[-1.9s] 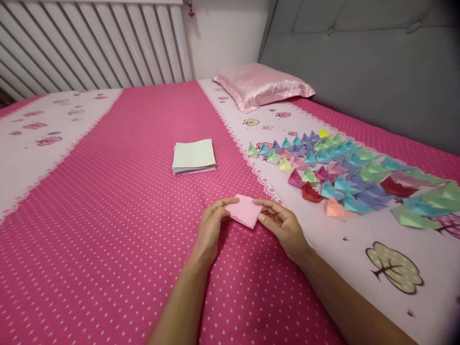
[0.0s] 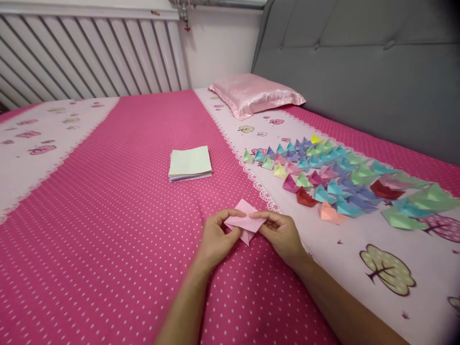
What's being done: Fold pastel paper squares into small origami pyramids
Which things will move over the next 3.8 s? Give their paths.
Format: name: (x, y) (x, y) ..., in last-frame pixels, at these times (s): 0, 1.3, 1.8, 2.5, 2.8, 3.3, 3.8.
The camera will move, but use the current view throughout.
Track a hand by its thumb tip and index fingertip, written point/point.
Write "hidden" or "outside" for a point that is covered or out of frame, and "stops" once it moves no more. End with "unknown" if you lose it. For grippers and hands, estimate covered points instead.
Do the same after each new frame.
folded pink origami paper: (245, 221) (249, 229) (246, 229) (247, 228) (250, 226) (252, 228) (258, 223)
left hand: (244, 227)/(247, 217) (255, 229)/(254, 230) (252, 228)/(251, 230) (252, 227)/(251, 228) (248, 230)/(249, 229) (247, 236)/(249, 236) (243, 229)/(241, 232)
right hand: (252, 223)/(249, 216) (255, 229)/(255, 208) (259, 226)/(261, 207) (250, 229)/(251, 220) (251, 227)/(253, 222) (251, 231)/(257, 237) (257, 225)/(256, 223)

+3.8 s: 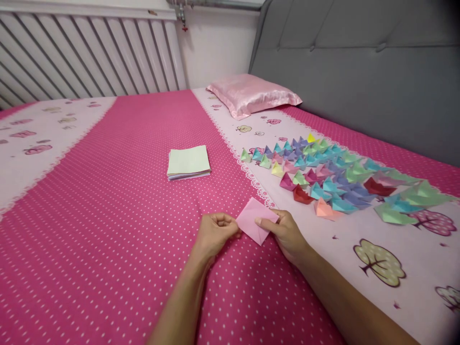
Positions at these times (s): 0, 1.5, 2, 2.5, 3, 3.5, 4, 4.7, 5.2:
folded pink origami paper: (256, 219) (260, 216) (234, 220) (235, 222) (236, 222) (239, 223) (238, 223) (242, 222) (248, 225)
left hand: (241, 226)/(239, 228) (239, 203)/(259, 214) (226, 210)/(235, 207) (226, 211)/(235, 208) (228, 212)/(236, 210) (233, 214)/(242, 212) (229, 212)/(239, 209) (235, 216)/(244, 214) (245, 216)/(255, 219)
right hand: (255, 221)/(254, 219) (270, 217)/(263, 214) (242, 241)/(244, 215) (251, 229)/(244, 218) (252, 223)/(246, 218) (254, 223)/(245, 220) (243, 247)/(239, 222) (250, 228)/(245, 223) (250, 223)/(254, 222)

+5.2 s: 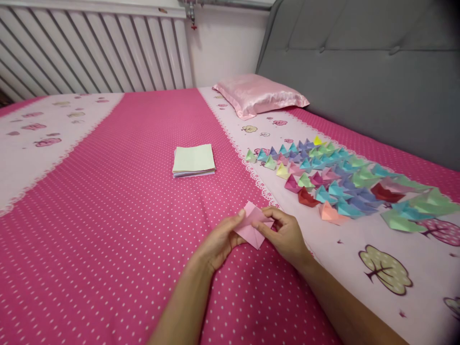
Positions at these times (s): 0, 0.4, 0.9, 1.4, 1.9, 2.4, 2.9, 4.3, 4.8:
folded pink origami paper: (252, 224) (251, 223) (247, 219) (245, 216) (247, 220) (247, 221) (246, 226) (255, 211) (258, 226)
left hand: (250, 216)/(260, 219) (254, 215)/(261, 221) (248, 211)/(253, 218) (237, 211)/(246, 211) (240, 214)/(248, 214) (245, 217)/(254, 216) (258, 225)/(255, 223) (239, 208)/(245, 207) (252, 219)/(249, 215)
right hand: (254, 222)/(258, 222) (252, 222)/(261, 217) (260, 215)/(262, 222) (266, 219)/(260, 198) (261, 220)/(253, 216) (258, 216)/(261, 215) (256, 221)/(262, 215) (260, 217)/(259, 215) (259, 222)/(257, 216)

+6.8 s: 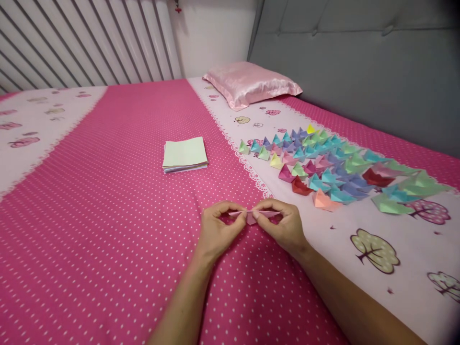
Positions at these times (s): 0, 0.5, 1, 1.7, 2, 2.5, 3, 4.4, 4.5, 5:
folded pink origami paper: (252, 217) (251, 219) (251, 220) (247, 205) (244, 207) (240, 209) (240, 209) (250, 215) (249, 214) (243, 206)
left hand: (247, 213)/(249, 214) (246, 218)/(248, 220) (236, 218)/(240, 218) (253, 208)/(257, 209) (240, 206)/(247, 205) (234, 206)/(242, 207) (234, 207)/(243, 209) (248, 215)/(252, 201) (250, 211)/(252, 200) (245, 208)/(247, 192)
right hand: (255, 213)/(253, 214) (253, 217)/(252, 220) (257, 217)/(255, 222) (257, 207)/(255, 204) (257, 208)/(252, 205) (250, 217)/(249, 212) (249, 217)/(247, 213) (260, 213)/(245, 204) (260, 213)/(245, 202) (256, 215)/(241, 201)

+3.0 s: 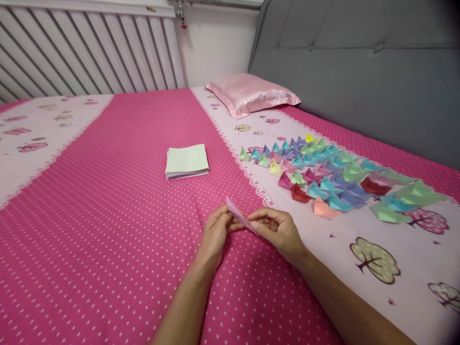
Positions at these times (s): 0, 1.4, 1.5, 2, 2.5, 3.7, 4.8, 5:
folded pink origami paper: (241, 216) (251, 221) (250, 221) (244, 213) (251, 225) (253, 223) stops
left hand: (236, 213)/(245, 215) (249, 222)/(253, 207) (251, 218)/(253, 206) (246, 215)/(248, 199) (262, 223)/(257, 217) (247, 226)/(252, 227) (244, 226)/(250, 221) (245, 223)/(250, 221)
right hand: (250, 224)/(248, 220) (261, 220)/(246, 210) (261, 220)/(246, 209) (257, 222)/(243, 207) (252, 217)/(250, 208) (260, 225)/(257, 219) (265, 228)/(260, 228) (265, 225)/(261, 228)

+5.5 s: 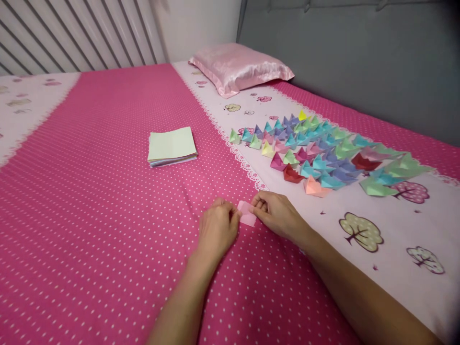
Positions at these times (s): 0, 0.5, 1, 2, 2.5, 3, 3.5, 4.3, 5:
folded pink origami paper: (247, 213) (248, 213) (247, 214) (247, 215) (247, 216) (246, 216) (245, 211) (246, 201) (246, 203)
left hand: (238, 211)/(237, 215) (245, 215)/(248, 218) (238, 210)/(241, 219) (236, 215)/(241, 220) (234, 216)/(236, 224) (230, 219)/(232, 218) (245, 211)/(248, 215) (247, 204)/(248, 206) (248, 208)/(247, 211)
right hand: (255, 208)/(254, 211) (259, 211)/(248, 208) (248, 204)/(248, 213) (248, 204)/(238, 203) (245, 205)/(239, 204) (246, 206)/(243, 202) (244, 204)/(244, 205) (252, 195)/(251, 201) (249, 195)/(251, 204)

